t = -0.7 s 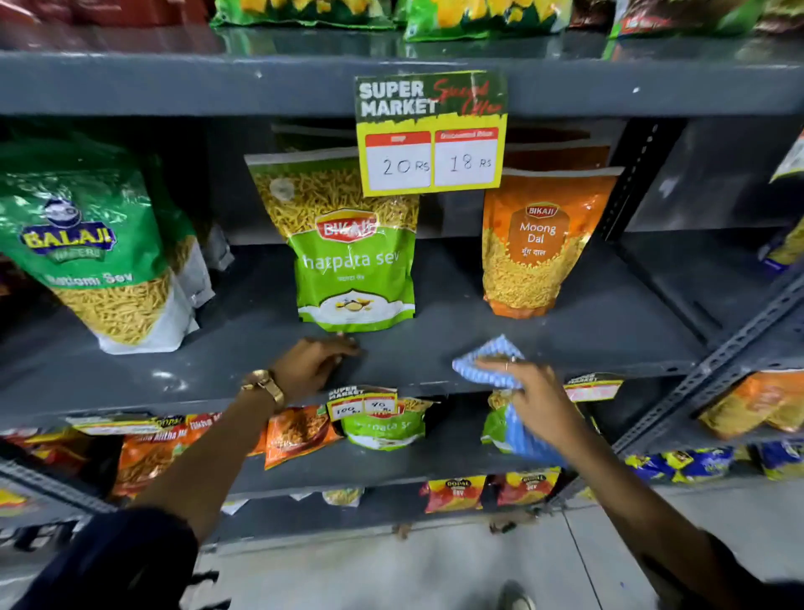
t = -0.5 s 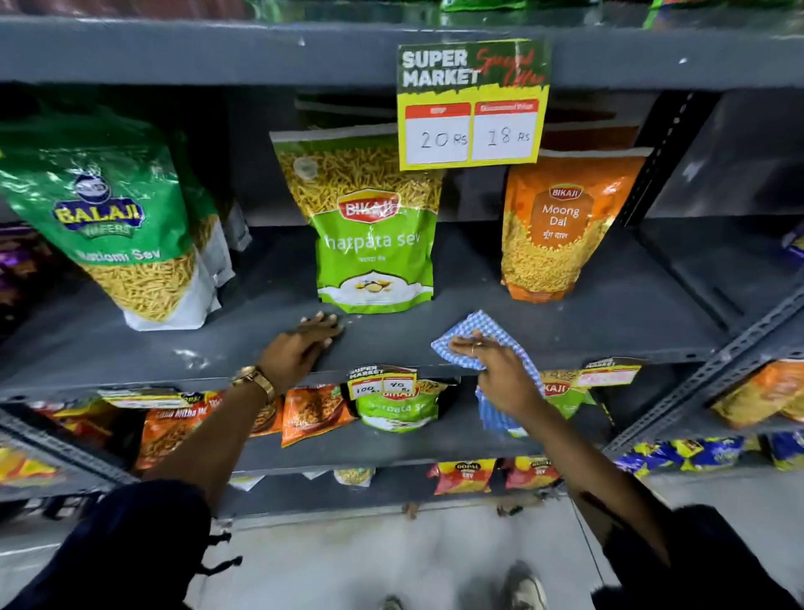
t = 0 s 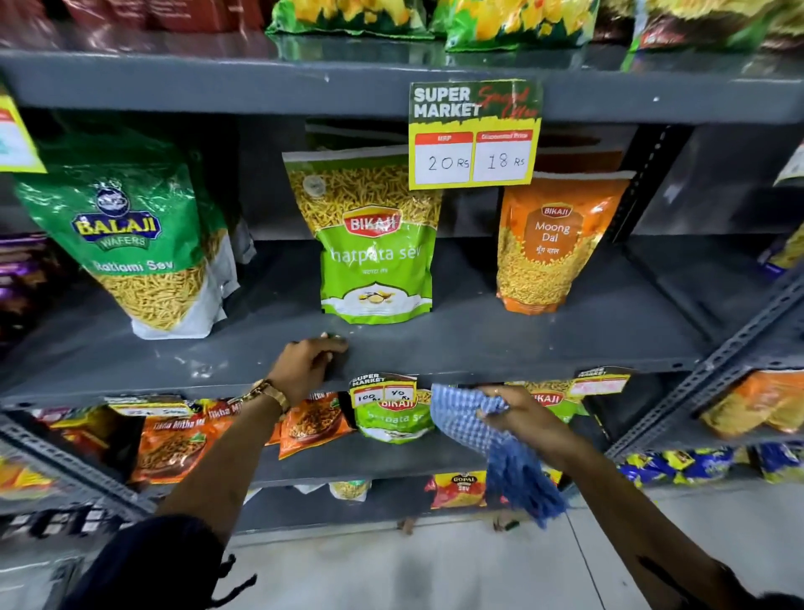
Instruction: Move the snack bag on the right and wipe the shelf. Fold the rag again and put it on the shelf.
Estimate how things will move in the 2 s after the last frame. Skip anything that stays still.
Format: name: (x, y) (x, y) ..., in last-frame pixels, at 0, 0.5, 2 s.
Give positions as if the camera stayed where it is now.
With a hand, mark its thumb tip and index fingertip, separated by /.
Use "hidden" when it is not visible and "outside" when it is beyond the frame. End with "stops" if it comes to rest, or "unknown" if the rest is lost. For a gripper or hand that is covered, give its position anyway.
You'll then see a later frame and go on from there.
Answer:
blue checkered rag: (492, 443) (459, 401) (347, 13)
left hand: (323, 358)/(343, 348) (447, 343)/(439, 344) outside/(254, 65)
right hand: (477, 418)/(460, 407) (475, 431)/(457, 382) (417, 44)/(387, 13)

